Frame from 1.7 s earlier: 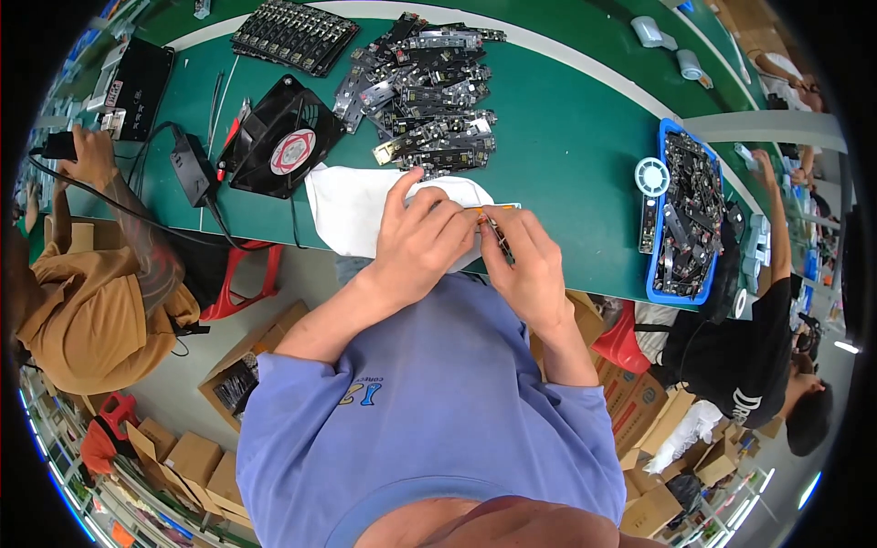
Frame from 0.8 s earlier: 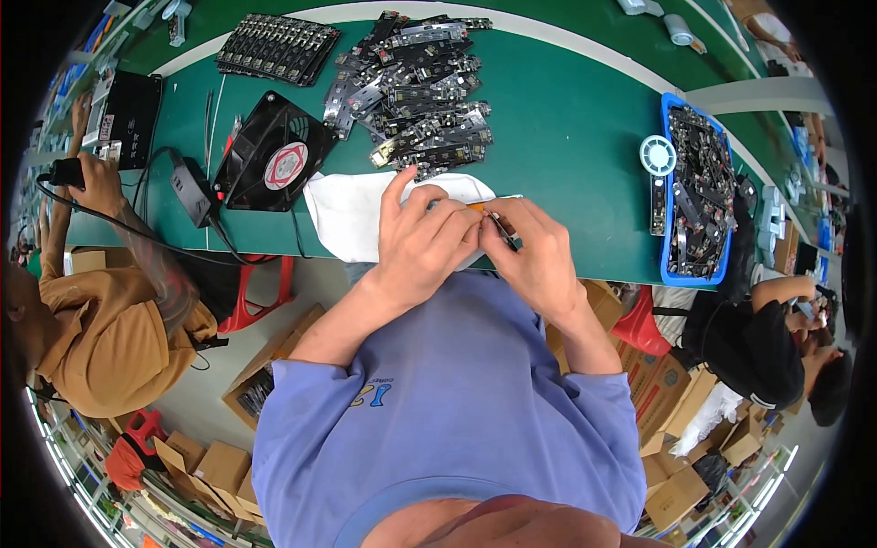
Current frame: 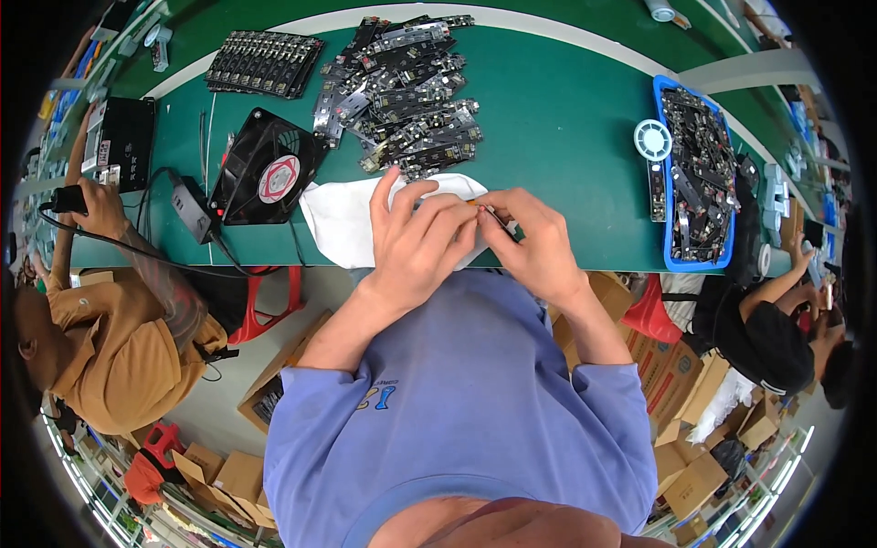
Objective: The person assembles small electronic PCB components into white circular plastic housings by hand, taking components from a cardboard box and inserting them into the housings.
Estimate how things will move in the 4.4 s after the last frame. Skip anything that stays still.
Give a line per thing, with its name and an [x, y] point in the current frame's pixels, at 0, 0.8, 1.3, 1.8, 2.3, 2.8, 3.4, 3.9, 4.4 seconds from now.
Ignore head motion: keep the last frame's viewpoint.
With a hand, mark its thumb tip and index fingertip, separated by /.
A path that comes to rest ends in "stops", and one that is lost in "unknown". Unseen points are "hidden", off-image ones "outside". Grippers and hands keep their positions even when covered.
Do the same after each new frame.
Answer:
pale blue handheld fan housing with orange battery: [462, 207] [466, 208] [466, 207] [450, 206] [448, 205] [466, 206] [458, 212] [453, 212] [449, 222]
narrow black circuit board: [504, 225] [494, 224] [494, 226] [494, 226] [493, 225] [493, 225] [488, 215] [504, 217] [485, 235]
left hand: [467, 224]/[470, 213] [466, 224]/[465, 217] [464, 225]/[465, 218] [452, 229]/[455, 221] [449, 227]/[449, 223] [466, 222]/[464, 216] [457, 230]/[456, 220] [452, 224]/[454, 211] [449, 234]/[456, 226]
right hand: [483, 219]/[482, 201] [481, 234]/[479, 209] [480, 232]/[479, 206] [463, 232]/[472, 221] [462, 241]/[470, 225] [495, 242]/[499, 209] [499, 231]/[496, 206] [498, 226]/[494, 201] [480, 250]/[482, 218]

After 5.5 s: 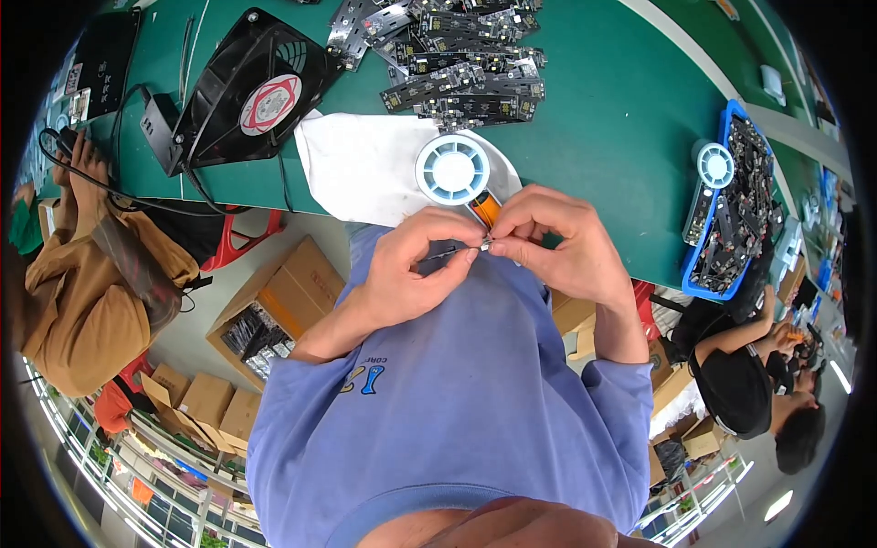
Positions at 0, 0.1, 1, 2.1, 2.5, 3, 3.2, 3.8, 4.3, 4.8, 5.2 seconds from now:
pale blue handheld fan housing with orange battery: [466, 185] [466, 185] [466, 185] [466, 185] [466, 185] [466, 185] [473, 184] [476, 179] [486, 180] [491, 183] [490, 172]
narrow black circuit board: [452, 251] [452, 251] [448, 239] [445, 244] [466, 239] [512, 234] [524, 226] [538, 234] [525, 201] [513, 201] [515, 188]
left hand: [467, 256]/[473, 234] [465, 255]/[473, 233] [462, 253]/[466, 237] [470, 253]/[453, 235] [468, 255]/[459, 247] [486, 249]/[498, 238] [454, 214]/[478, 195] [463, 206]/[482, 190] [476, 194]/[506, 164] [473, 201]/[499, 179] [478, 190]/[499, 168]
right hand: [495, 246]/[496, 235] [494, 246]/[497, 235] [492, 247]/[489, 229] [485, 246]/[476, 229] [492, 228]/[505, 198] [505, 248]/[523, 217] [511, 239]/[529, 208] [521, 233]/[532, 200] [527, 217]/[532, 185] [512, 217]/[511, 181] [511, 205]/[520, 174]

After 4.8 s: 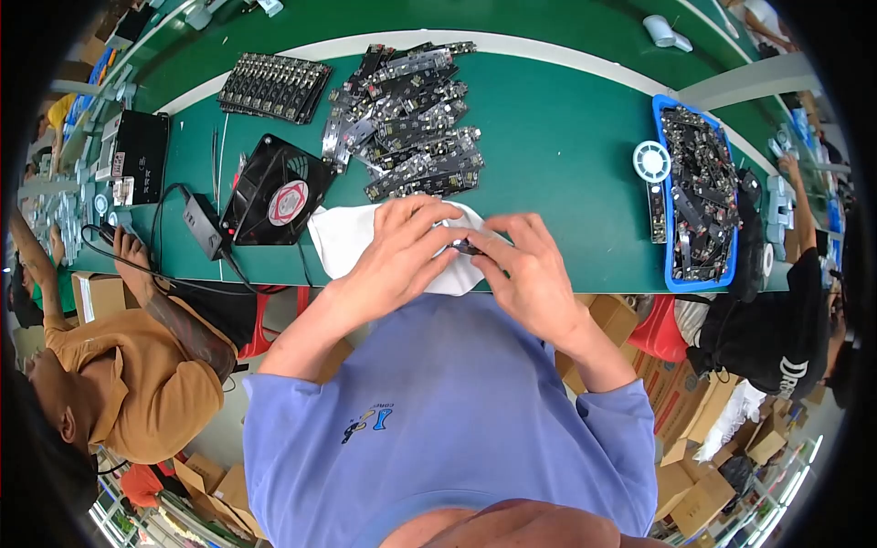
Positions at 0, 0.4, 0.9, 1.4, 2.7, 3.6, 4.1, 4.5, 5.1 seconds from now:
pale blue handheld fan housing with orange battery: [456, 238] [453, 230] [441, 165] [447, 163] outside outside stops
narrow black circuit board: [473, 247] [475, 236] [468, 210] [458, 210] [332, 10] outside stops
pale blue handheld fan housing with orange battery: hidden hidden outside outside outside [515, 101] [440, 263] [425, 258] [425, 256]
pale blue handheld fan housing with orange battery: hidden hidden outside outside outside outside outside outside [562, 89]
left hand: [449, 257]/[463, 234] [450, 247]/[457, 224] [483, 249]/[435, 199] [465, 249]/[436, 192] [342, 11]/[332, 6] [493, 178]/[483, 82] [436, 287]/[435, 235] [437, 297]/[439, 240] [424, 275]/[419, 219]
right hand: [483, 263]/[473, 234] [483, 256]/[483, 228] [451, 223]/[474, 193] [466, 207]/[472, 182] [545, 161]/[542, 140] [533, 110]/[543, 130] outside outside [585, 123]/[602, 89]

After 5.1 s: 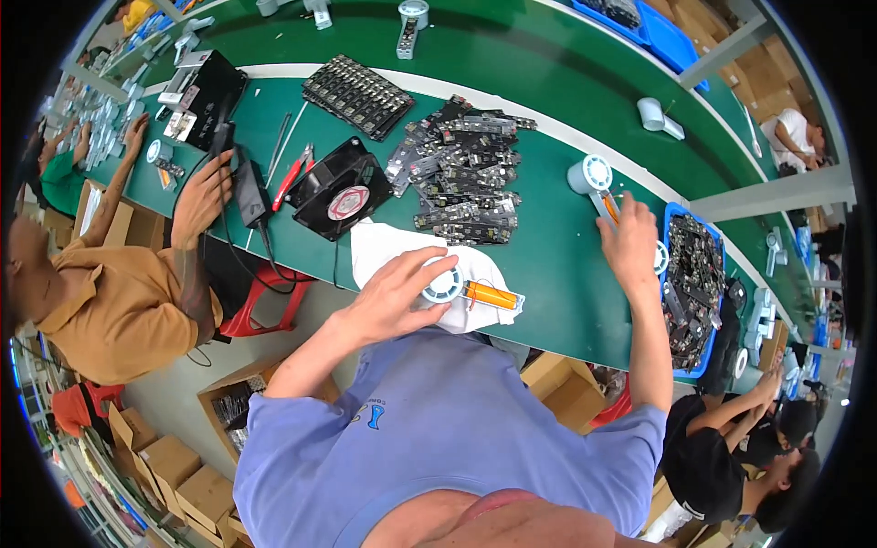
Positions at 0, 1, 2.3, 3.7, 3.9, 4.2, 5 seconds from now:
pale blue handheld fan housing with orange battery: [463, 288] [462, 293] [473, 298] [478, 289] [486, 284] stops
narrow black circuit board: hidden [508, 124] [522, 291] [520, 291] [517, 287] [500, 296] [525, 314]
left hand: [440, 309]/[454, 260] [453, 310]/[465, 285] [479, 299]/[484, 285] stops
right hand: [606, 218]/[627, 193] [513, 109]/[522, 96] [493, 291]/[500, 275] [502, 282]/[516, 262] [513, 294]/[514, 275] [503, 300]/[502, 282] [503, 301]/[508, 286]

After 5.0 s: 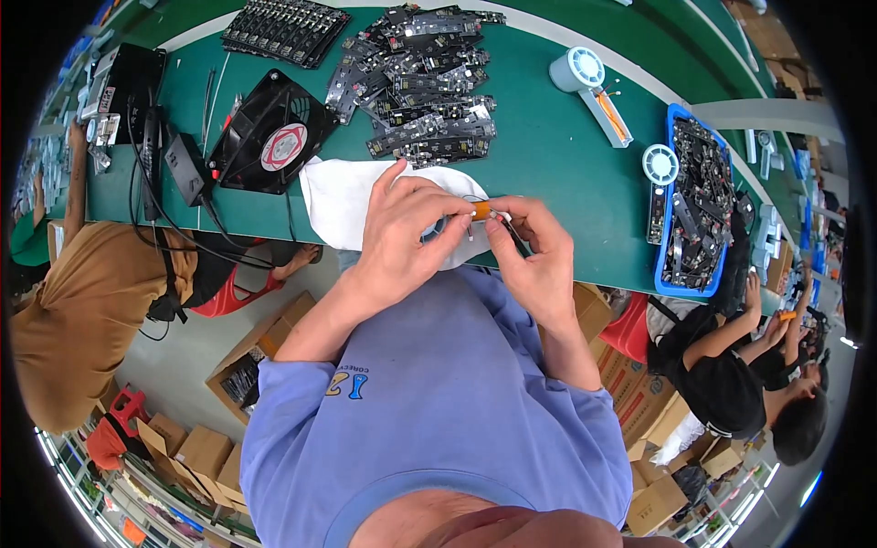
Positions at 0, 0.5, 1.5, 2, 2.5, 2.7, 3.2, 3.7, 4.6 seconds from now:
narrow black circuit board: [515, 236] [504, 233] [512, 219] [501, 219] [499, 205] [501, 205] [495, 224] [495, 229] hidden
left hand: [464, 223]/[466, 213] [463, 221]/[463, 213] [482, 220]/[476, 213] [472, 221]/[472, 218] [463, 235]/[475, 228] [461, 234]/[477, 226] [468, 228]/[475, 216] [470, 224]/[473, 216] [478, 234]/[480, 221]

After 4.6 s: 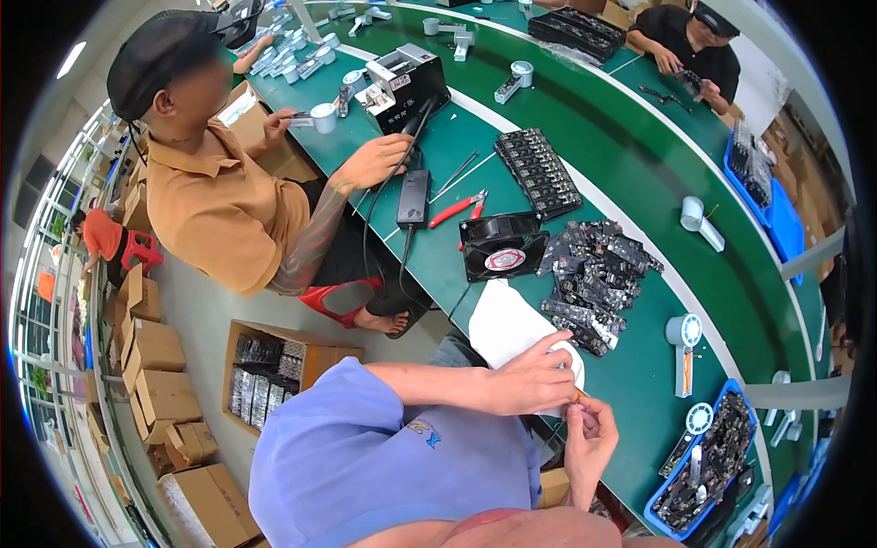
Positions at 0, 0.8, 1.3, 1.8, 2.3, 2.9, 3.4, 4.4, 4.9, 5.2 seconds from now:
pale blue handheld fan housing with orange battery: [571, 384] [553, 377] [553, 377] [553, 377] [553, 377] [553, 377] [560, 374] [555, 377] [559, 376] [568, 382]
narrow black circuit board: hidden [529, 425] [519, 406] [515, 413] [514, 413] [544, 417] [569, 423] [569, 396] [567, 391] [577, 402]
left hand: [561, 403]/[568, 396] [535, 437]/[549, 416] [520, 414]/[536, 395] [515, 423]/[531, 403] [509, 422]/[523, 406] [530, 411]/[539, 399] [551, 397]/[560, 392] [544, 385]/[575, 373] [551, 386]/[566, 379] [550, 394]/[568, 387]
right hand: [572, 408]/[577, 400] [561, 410]/[564, 409] [550, 409]/[555, 402] [547, 421]/[549, 409] [545, 420]/[548, 408] [533, 425]/[563, 404] [559, 428]/[575, 418] [565, 407]/[580, 392] [562, 406]/[574, 389] [579, 415]/[589, 395]

